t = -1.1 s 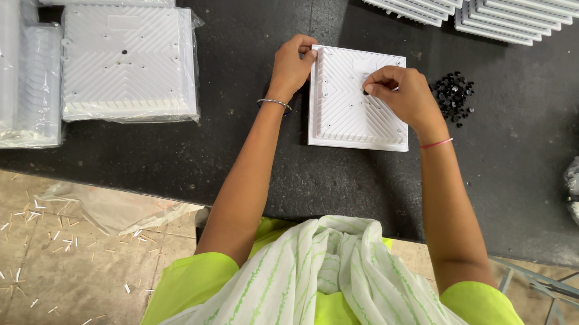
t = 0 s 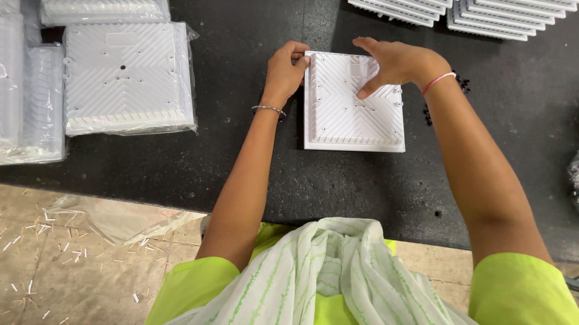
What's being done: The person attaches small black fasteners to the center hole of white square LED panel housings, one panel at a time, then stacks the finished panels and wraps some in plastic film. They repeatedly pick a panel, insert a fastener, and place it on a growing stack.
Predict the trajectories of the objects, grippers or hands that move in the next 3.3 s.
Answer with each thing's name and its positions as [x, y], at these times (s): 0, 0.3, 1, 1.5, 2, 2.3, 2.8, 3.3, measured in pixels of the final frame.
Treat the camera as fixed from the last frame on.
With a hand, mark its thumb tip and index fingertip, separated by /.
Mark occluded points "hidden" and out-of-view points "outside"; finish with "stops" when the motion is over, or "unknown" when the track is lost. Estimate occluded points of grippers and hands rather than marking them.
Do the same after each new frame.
white square LED panel housing: [355, 101] [354, 101] [348, 92] [312, 90] [318, 64] [288, 46] [290, 37] [290, 36]
small black fastener: [358, 97] [358, 98] [351, 87] [314, 83] [311, 69] [295, 48] [291, 41] [291, 41]
left hand: [308, 57]/[308, 49] [307, 57]/[308, 49] [296, 63]/[295, 58] [274, 48]/[282, 55] [259, 18]/[271, 14] [209, 14]/[250, 2] [222, 27]/[250, 14] [215, 26]/[250, 8]
right hand: [364, 102]/[358, 39] [363, 101]/[355, 39] [395, 83]/[406, 66] [378, 96]/[378, 84] [370, 86]/[359, 72] [342, 97]/[330, 87] [326, 94]/[312, 85] [327, 92]/[318, 87]

